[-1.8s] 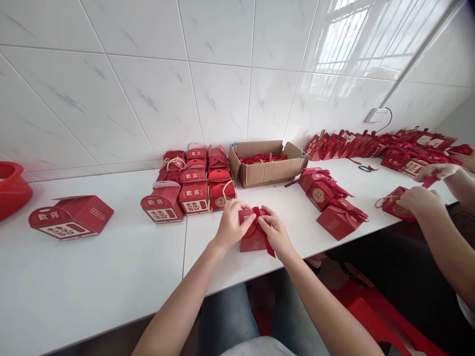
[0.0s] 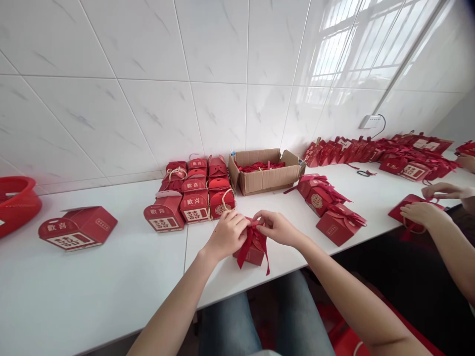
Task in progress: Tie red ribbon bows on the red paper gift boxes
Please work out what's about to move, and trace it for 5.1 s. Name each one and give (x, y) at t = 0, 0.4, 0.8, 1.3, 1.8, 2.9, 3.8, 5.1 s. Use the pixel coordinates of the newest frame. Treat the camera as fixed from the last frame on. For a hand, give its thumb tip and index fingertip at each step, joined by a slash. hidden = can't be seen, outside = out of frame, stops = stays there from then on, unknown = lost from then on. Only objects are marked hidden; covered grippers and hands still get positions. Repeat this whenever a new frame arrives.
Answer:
left hand: (244, 228)/(251, 228) (242, 228)/(247, 229) (241, 228)/(245, 230) (244, 233)/(244, 231) (248, 221)/(243, 233) (254, 233)/(240, 236) (255, 240)/(241, 238) (255, 242)/(242, 236)
right hand: (259, 228)/(255, 225) (263, 233)/(249, 234) (264, 233)/(251, 228) (258, 234)/(262, 237) (256, 223)/(262, 233) stops

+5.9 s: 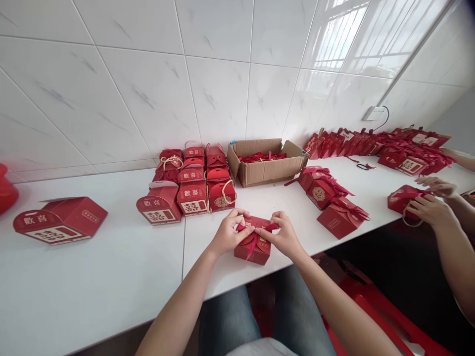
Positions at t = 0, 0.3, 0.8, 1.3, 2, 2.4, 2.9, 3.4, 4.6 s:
red gift box with ribbon bow: (253, 242) (254, 242) (256, 245) (255, 245) (257, 248) (259, 244) (311, 173) stops
left hand: (254, 227)/(240, 232) (254, 228)/(239, 233) (251, 226)/(243, 235) (234, 208)/(242, 210) (242, 246)/(242, 249) (237, 259)/(227, 248) (254, 275)/(263, 243) (261, 271)/(270, 248) (259, 272)/(270, 249)
right hand: (256, 229)/(274, 233) (259, 225)/(274, 232) (270, 216)/(275, 230) (281, 216)/(272, 226) (246, 227)/(254, 228) (289, 214)/(285, 220) (308, 224)/(301, 229) (307, 223)/(300, 228) (309, 209)/(317, 203)

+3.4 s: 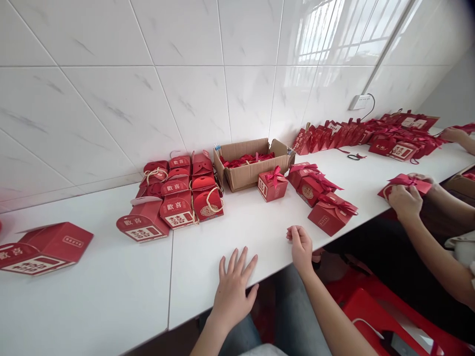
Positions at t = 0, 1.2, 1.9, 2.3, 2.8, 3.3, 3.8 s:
red gift box with ribbon bow: (331, 215) (331, 215) (306, 221) (304, 196) (303, 192) (298, 192) (298, 192)
red gift box with round gold emblem and bow: (312, 190) (312, 190) (312, 190) (312, 190) (312, 190) (325, 185) (321, 185)
right hand: (294, 227)/(288, 232) (295, 211)/(303, 204) (300, 228)/(328, 207) (297, 204)/(324, 190) (301, 196)/(330, 184) (333, 183)/(334, 183) (329, 184)/(333, 184)

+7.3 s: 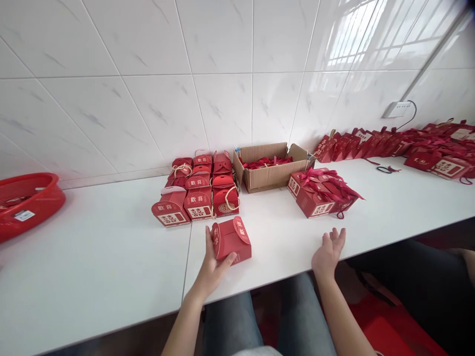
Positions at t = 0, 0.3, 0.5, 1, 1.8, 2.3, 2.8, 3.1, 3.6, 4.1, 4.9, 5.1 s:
red gift box with rounded flaps: (232, 240) (246, 238) (270, 238) (254, 238) (255, 227) stops
left hand: (231, 253)/(204, 228) (238, 260)/(232, 235) (246, 270)/(246, 250) (244, 266)/(239, 259) (237, 261)/(237, 247) (244, 270)/(244, 269) (236, 259)/(236, 254) (248, 271)/(249, 259) (232, 255)/(234, 253) (238, 257)/(237, 244) (247, 269)/(248, 254) (240, 258)/(235, 253)
right hand: (326, 234)/(343, 230) (320, 232)/(323, 223) (300, 235)/(298, 222) (286, 266)/(273, 260) (296, 228)/(291, 220) (279, 223)/(275, 207) (293, 225)/(288, 221) (284, 224)/(281, 215) (297, 230)/(294, 233) (283, 225)/(282, 215) (275, 217)/(269, 209) (288, 218)/(280, 216)

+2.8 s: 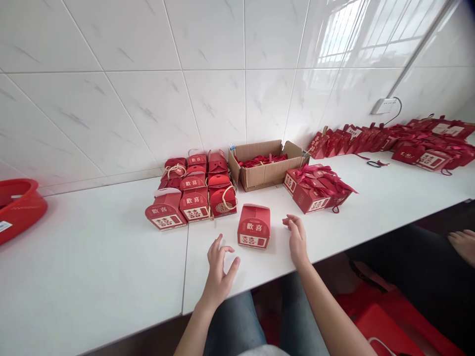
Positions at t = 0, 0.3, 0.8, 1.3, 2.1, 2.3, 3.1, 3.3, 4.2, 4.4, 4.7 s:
left hand: (236, 258)/(237, 253) (249, 270)/(250, 257) (233, 255)/(234, 253) (239, 256)/(236, 243) (248, 268)/(248, 253) (241, 258)/(235, 253) (236, 257)/(232, 256) (241, 263)/(241, 264) unknown
right hand: (292, 221)/(287, 218) (284, 221)/(280, 212) (296, 226)/(294, 229) (283, 221)/(281, 212) (274, 214)/(268, 206) (287, 214)/(279, 213) (287, 216)/(282, 218) (285, 214)/(277, 213) (304, 222)/(299, 222) (301, 221)/(297, 223) (298, 222)/(295, 225)

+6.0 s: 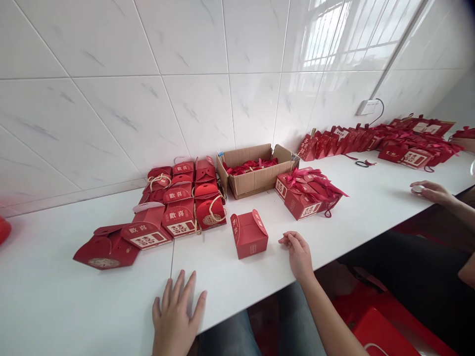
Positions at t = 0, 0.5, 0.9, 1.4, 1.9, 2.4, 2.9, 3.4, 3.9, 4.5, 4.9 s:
red satin ribbon: hidden hidden hidden hidden (251, 133) (385, 135) (309, 188) (289, 240) (283, 249) (279, 249) (277, 247)
left hand: (199, 291)/(195, 274) (158, 318)/(163, 313) (203, 295)/(195, 283) (200, 293)/(194, 282) (201, 294)/(195, 284) (215, 273)/(212, 263) (250, 239)/(244, 225) (240, 237)/(248, 225) (233, 241)/(247, 230) (242, 230)/(248, 224) (236, 219)/(239, 220)
right hand: (289, 234)/(286, 236) (287, 236)/(284, 238) (270, 173)/(265, 175) (247, 169)/(249, 169) (265, 123)/(258, 118) (417, 121)/(407, 127) (307, 177)/(308, 178) (278, 218)/(283, 228) (272, 236)/(277, 250) (264, 233)/(269, 245) (265, 220)/(266, 227)

